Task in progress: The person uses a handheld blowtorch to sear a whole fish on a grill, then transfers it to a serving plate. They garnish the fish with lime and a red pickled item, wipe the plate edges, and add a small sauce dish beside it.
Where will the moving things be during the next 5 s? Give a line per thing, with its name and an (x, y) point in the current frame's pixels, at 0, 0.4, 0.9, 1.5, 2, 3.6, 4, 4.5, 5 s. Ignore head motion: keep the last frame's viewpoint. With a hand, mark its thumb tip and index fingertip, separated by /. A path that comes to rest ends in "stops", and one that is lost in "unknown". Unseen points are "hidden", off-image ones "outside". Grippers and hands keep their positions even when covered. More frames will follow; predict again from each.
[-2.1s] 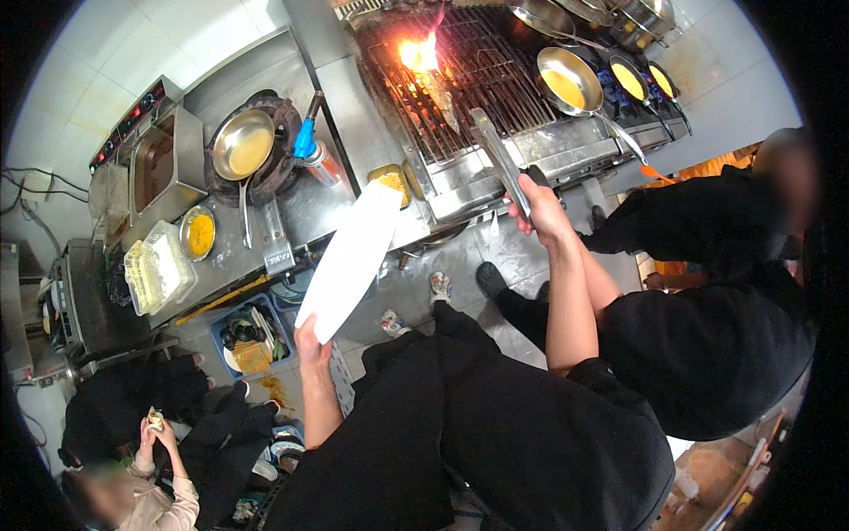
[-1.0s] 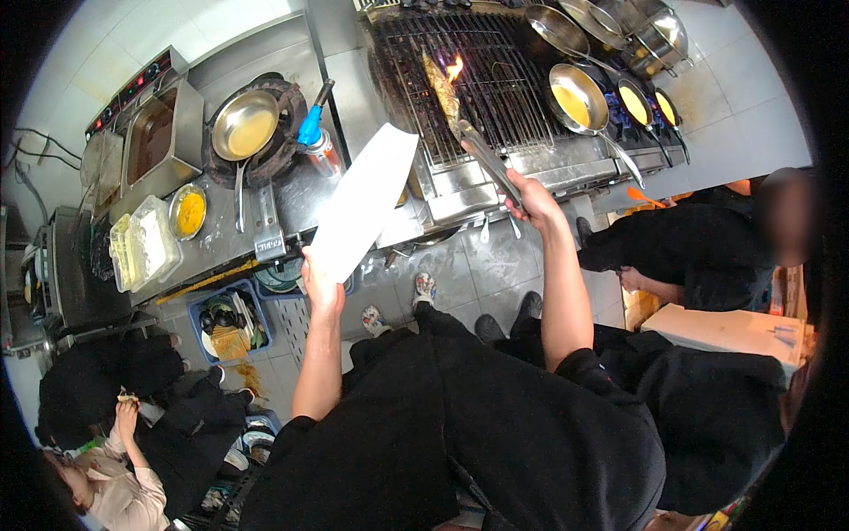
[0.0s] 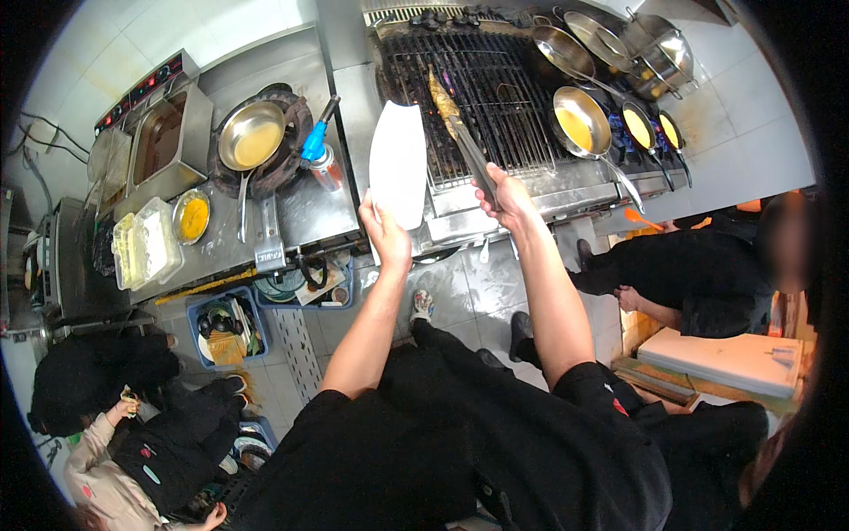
long white serving plate: (398, 165) (423, 152) (439, 151) (406, 167) (242, 265) (349, 416) outside outside (653, 482)
metal tongs: (475, 162) (466, 155) (470, 191) (463, 260) (376, 292) hidden hidden hidden hidden
whole grilled fish: (443, 101) (443, 96) (442, 125) (403, 160) (237, 262) (352, 417) outside outside (660, 486)
left hand: (377, 202)/(371, 191) (413, 181)/(402, 173) (426, 182)/(418, 172) (358, 225)/(368, 198) (207, 370)/(214, 318) (288, 330)/(328, 348) (472, 486)/(473, 489) (588, 484)/(574, 488) (676, 429)/(668, 440)
right hand: (490, 161)/(476, 183) (484, 158)/(467, 178) (490, 195)/(474, 218) (501, 260)/(475, 301) (385, 290)/(386, 298) (391, 473)/(384, 461) outside outside (612, 522)/(615, 510)

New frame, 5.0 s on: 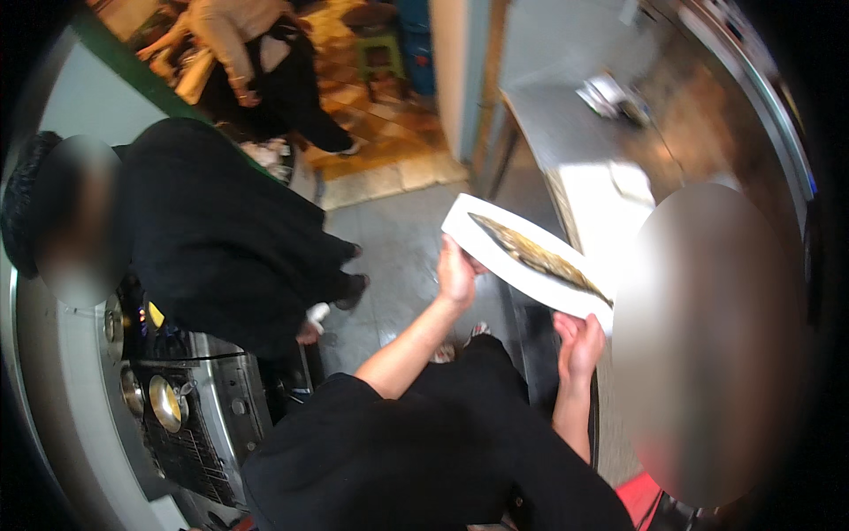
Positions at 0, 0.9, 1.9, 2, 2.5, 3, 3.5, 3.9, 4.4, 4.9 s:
long white serving plate: (531, 263) (361, 59) outside outside (271, 4) (253, 18) (227, 37) stops
whole grilled fish: (536, 256) (362, 55) outside outside (270, 2) (251, 18) (227, 37) stops
blue-headed blowtorch with orange canister: hidden hidden (205, 40) (205, 40) (205, 40) (205, 40) (205, 40) (207, 27) (238, 13) (240, 10)
left hand: (442, 235)/(470, 227) (320, 91)/(332, 84) (306, 123)/(307, 127) (301, 102)/(301, 106) (296, 77)/(296, 79) (252, 17)/(251, 19) (202, 37)/(193, 38) (208, 25)/(203, 26) (238, 4)/(235, 5) (238, 3)/(237, 4)
right hand: (592, 312)/(573, 305) (421, 66)/(412, 73) outside outside outside/(292, 1) (269, 11)/(266, 15) (244, 30)/(242, 34) (234, 19)/(225, 24) (242, 10)/(233, 17) (244, 6)/(237, 14)

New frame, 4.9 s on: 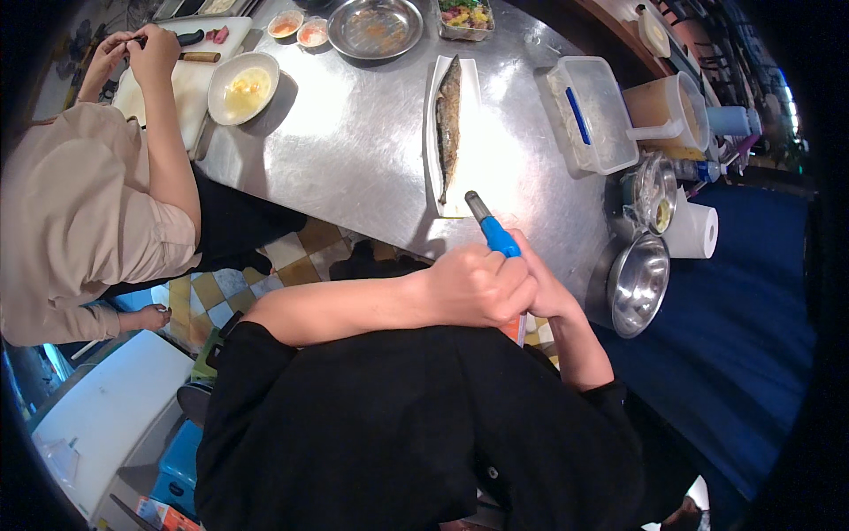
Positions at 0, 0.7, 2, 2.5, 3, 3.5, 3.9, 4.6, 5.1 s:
blue-headed blowtorch with orange canister: (505, 263) (558, 255) (560, 245) (545, 202) (561, 274) (549, 188) (559, 259) (544, 171) (553, 273)
left hand: (514, 284)/(510, 282) (486, 326)/(480, 301) (588, 276)/(615, 258) (446, 316)/(463, 301) (308, 282)/(311, 288) (299, 300)/(298, 294) (303, 311)/(301, 305) stops
right hand: (494, 291)/(490, 238) (577, 227)/(547, 200) (579, 223)/(555, 202) (583, 149)/(553, 140) (588, 234)/(554, 209) (592, 136)/(561, 125) (589, 212)/(556, 198) (587, 118)/(555, 109) (583, 224)/(547, 208)

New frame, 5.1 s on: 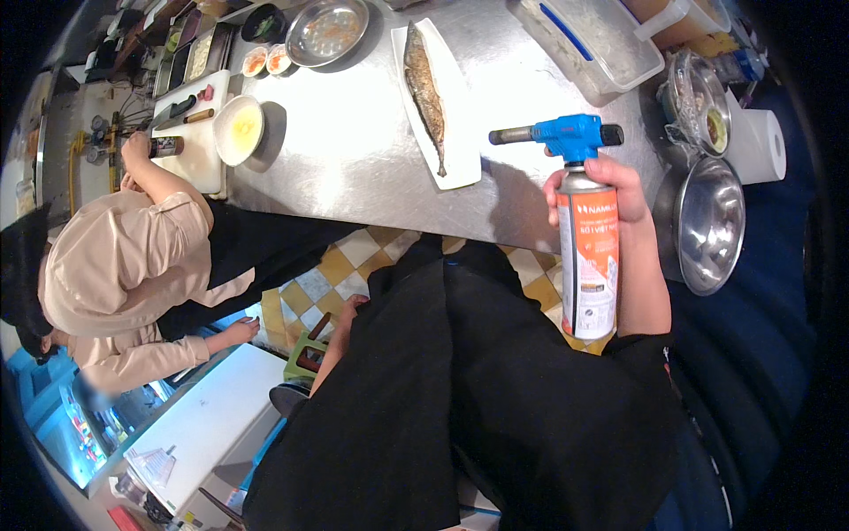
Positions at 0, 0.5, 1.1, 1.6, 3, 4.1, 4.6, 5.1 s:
long white serving plate: (436, 104) (436, 104) (436, 104) (436, 104) (436, 104) (412, 130) (364, 111) (325, 111)
whole grilled fish: (424, 96) (424, 96) (424, 96) (424, 96) (424, 96) (401, 133) (360, 119) (326, 118)
blue-headed blowtorch with orange canister: (585, 228) (556, 123) (571, 263) (482, 232) outside stops
left hand: (369, 304)/(368, 299) (361, 302)/(362, 296) (394, 274)/(395, 256) (453, 225)/(444, 215) (319, 121)/(321, 115) (330, 139)/(321, 130) (304, 153)/(292, 143) (301, 167)/(289, 151)
right hand: (593, 160)/(548, 151) (555, 38)/(524, 50) (562, 242)/(530, 195) (447, 204)/(447, 140) (551, 24)/(576, 9) (511, 122)/(509, 120) (444, 65)/(443, 65) (369, 35)/(371, 25)

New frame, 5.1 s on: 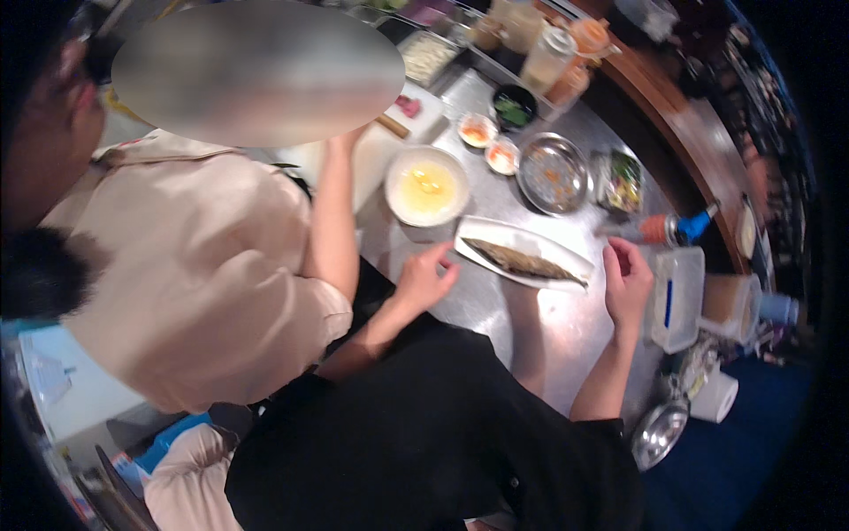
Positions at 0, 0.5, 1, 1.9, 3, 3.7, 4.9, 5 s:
long white serving plate: (525, 255) (525, 255) (525, 252) (535, 257) (320, 135) (305, 132) stops
whole grilled fish: (523, 263) (523, 263) (523, 258) (529, 264) (312, 135) (303, 138) stops
left hand: (456, 267)/(453, 242) (461, 273)/(459, 253) (461, 247)/(458, 239) (466, 238)/(470, 237) (267, 119)/(274, 124) (247, 56)/(251, 48) (303, 5)/(311, 3) (301, 5)/(309, 3)
right hand: (609, 252)/(612, 242) (587, 237)/(588, 227) (623, 255)/(626, 251) (600, 279)/(595, 286) (385, 150)/(391, 151) (407, 4)/outside (421, 24)/(426, 19) (422, 25)/(426, 19)

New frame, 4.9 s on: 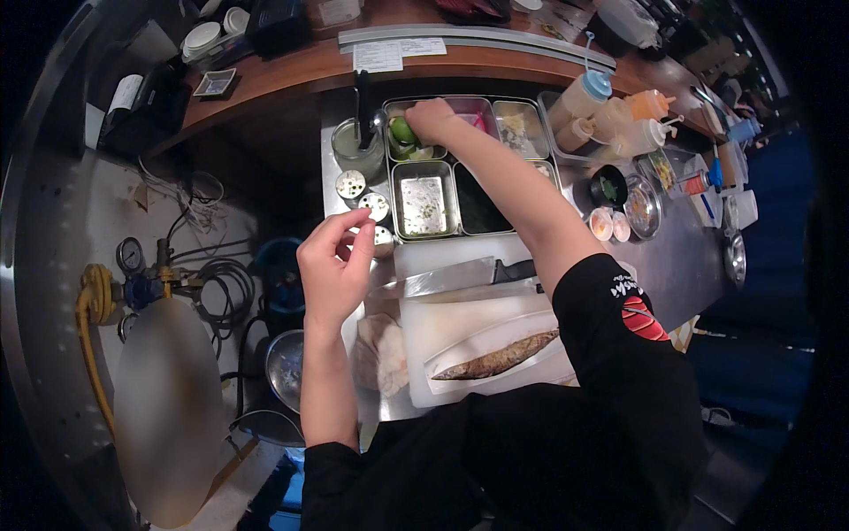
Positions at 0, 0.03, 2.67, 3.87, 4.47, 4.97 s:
lime wedge: (417, 138) (418, 135) (610, 352) (438, 359) (440, 361) (433, 364)
left hand: (362, 225)/(361, 212) (357, 227)/(357, 213) (549, 324)/(541, 323) (443, 369)/(425, 363) (443, 373)/(427, 367) (436, 377)/(419, 370)
right hand: (426, 133)/(419, 122) (427, 133)/(419, 123) (785, 279)/(792, 259) (511, 151)/(514, 154) (500, 145)/(505, 141) (500, 148)/(495, 139)

